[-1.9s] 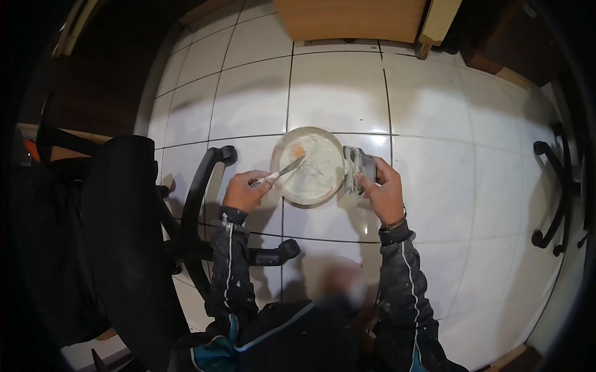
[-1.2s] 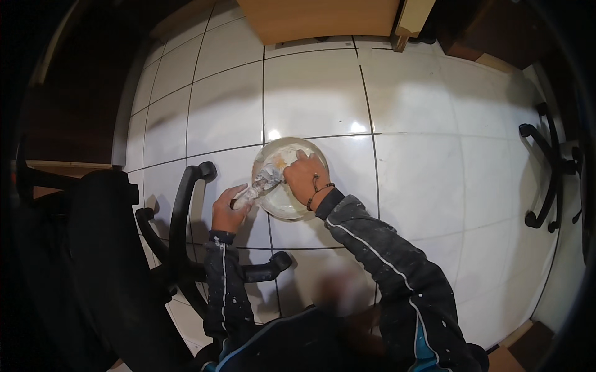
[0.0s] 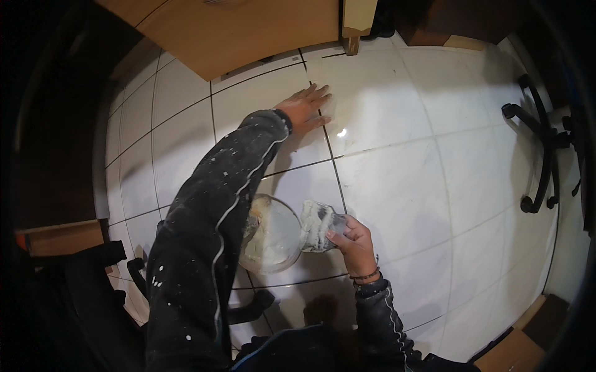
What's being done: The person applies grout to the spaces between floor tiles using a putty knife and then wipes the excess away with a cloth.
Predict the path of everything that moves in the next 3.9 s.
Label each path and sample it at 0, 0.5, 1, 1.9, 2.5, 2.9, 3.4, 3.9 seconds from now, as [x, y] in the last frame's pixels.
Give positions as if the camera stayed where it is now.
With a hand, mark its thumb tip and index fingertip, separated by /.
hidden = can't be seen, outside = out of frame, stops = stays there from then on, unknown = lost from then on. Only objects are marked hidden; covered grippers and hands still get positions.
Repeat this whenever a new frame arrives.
flat gray grout spreader: [322, 227] [332, 223] [325, 210] [332, 67] [321, 66] [298, 77] [267, 87] [249, 91]
left hand: [326, 118]/[327, 94] [284, 81]/[279, 63] [223, 156]/[220, 138] [229, 167]/[224, 147] [232, 169]/[227, 148] stops
right hand: [330, 233]/[328, 216] [339, 228]/[338, 216] [337, 217]/[336, 199] [344, 77]/[326, 62] [328, 78]/[316, 69] [301, 83]/[292, 77] [265, 94]/[266, 95] [245, 98]/[246, 98]

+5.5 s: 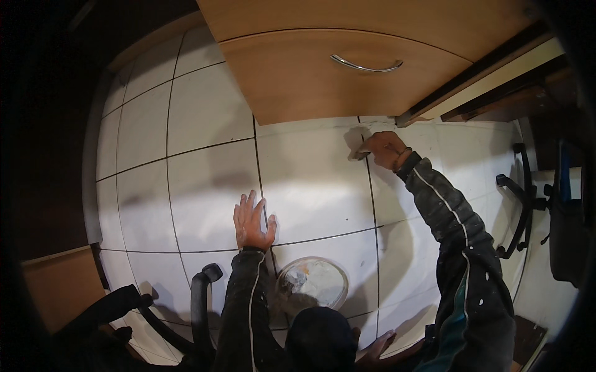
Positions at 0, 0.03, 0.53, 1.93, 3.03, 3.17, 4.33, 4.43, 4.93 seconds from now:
flat gray grout spreader: [360, 153] [358, 147] [376, 129] [385, 142] [382, 121] [383, 121] [376, 150] [379, 136] [387, 118]
right hand: [369, 150]/[358, 148] [367, 147]/[357, 145] [387, 135]/[372, 130] [394, 155]/[382, 138] [386, 133]/[379, 117] [389, 133]/[382, 118] [389, 158]/[378, 144] [392, 150]/[382, 136] [385, 130]/[384, 125]

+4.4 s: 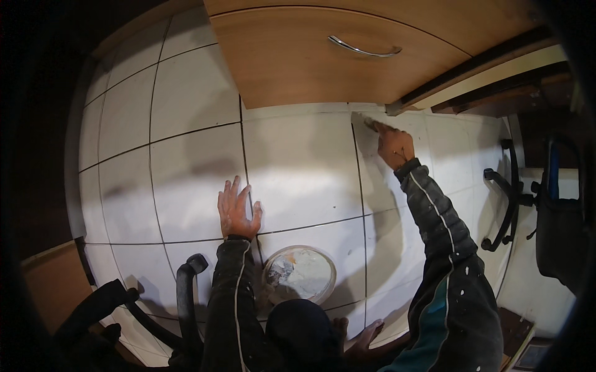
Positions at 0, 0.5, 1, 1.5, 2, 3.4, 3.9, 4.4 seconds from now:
flat gray grout spreader: [372, 124] [379, 107] [352, 146] [337, 119] [374, 113] [376, 164] [377, 192] [367, 207]
right hand: [384, 139]/[374, 124] [377, 119]/[376, 113] [361, 153]/[351, 143] [343, 135]/[335, 122] [372, 122]/[371, 115] [383, 176]/[372, 167] [386, 202]/[373, 194] [382, 224]/[368, 219]

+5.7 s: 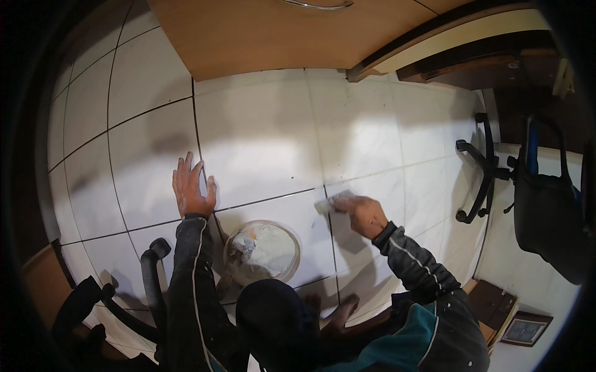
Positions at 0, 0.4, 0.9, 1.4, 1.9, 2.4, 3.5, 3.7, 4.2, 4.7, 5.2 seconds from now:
flat gray grout spreader: [335, 203] [325, 82] [345, 153] [348, 94] [362, 166] [353, 199] [360, 202] [385, 176] [303, 221] [317, 221] [311, 221]
right hand: [353, 212]/[336, 201] [347, 93]/[330, 79] [356, 162]/[341, 154] [361, 105]/[347, 93] [371, 177]/[363, 161] [365, 211]/[353, 198] [374, 215]/[365, 199] [385, 191]/[386, 174] [317, 229]/[306, 212] [330, 238]/[315, 218] [326, 230]/[314, 215]

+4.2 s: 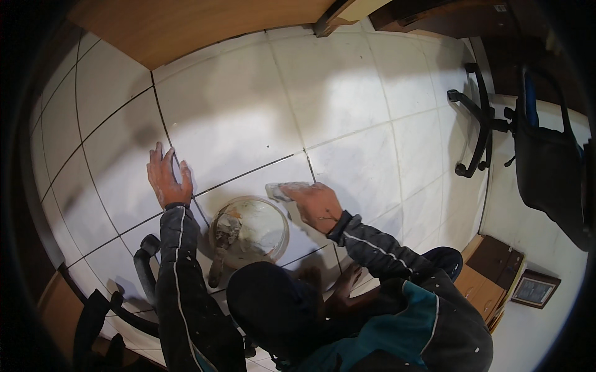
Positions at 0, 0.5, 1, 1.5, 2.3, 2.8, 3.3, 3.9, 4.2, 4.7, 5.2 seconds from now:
flat gray grout spreader: [287, 192] [304, 190] [296, 191] [347, 177] [329, 231] [356, 189] [324, 208] [332, 209] [343, 202] [336, 231] [333, 192]
right hand: [304, 198]/[288, 182] [320, 206]/[301, 187] [314, 198]/[298, 184] [364, 187]/[346, 186] [345, 244]/[326, 233] [366, 200]/[353, 199] [340, 222]/[324, 215] [346, 216]/[339, 216] [359, 211]/[348, 205] [344, 243]/[328, 234] [345, 204]/[328, 204]

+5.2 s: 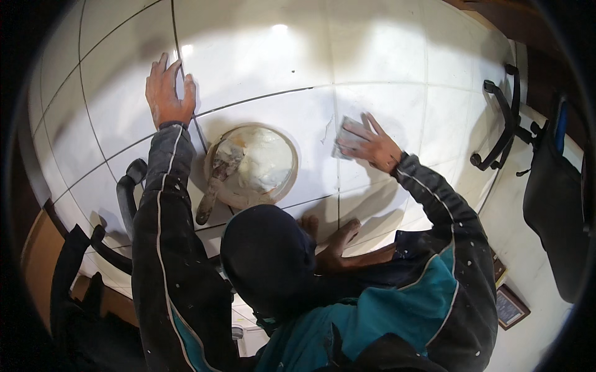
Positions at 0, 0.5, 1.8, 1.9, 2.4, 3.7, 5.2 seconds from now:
round basin of white grout: [251, 166] [251, 166] [251, 166] [251, 166] [251, 166] [252, 167] [305, 242]
putty knife with handle: [216, 179] [216, 179] [216, 179] [216, 179] [216, 179] [226, 175] [294, 262]
flat gray grout spreader: [349, 139] [335, 107] [339, 200] [337, 202] [368, 204] [325, 175] [312, 181]
left hand: [188, 75]/[180, 58] [185, 77]/[178, 62] [175, 65]/[168, 54] [174, 65]/[168, 54] [181, 73]/[166, 60] [193, 116]/[187, 115] [240, 216]/[251, 196]
right hand: [360, 155]/[342, 150] [349, 129]/[328, 108] [340, 211]/[328, 205] [341, 213]/[329, 209] [375, 216]/[367, 215] [331, 177]/[333, 166] [318, 190]/[308, 170]

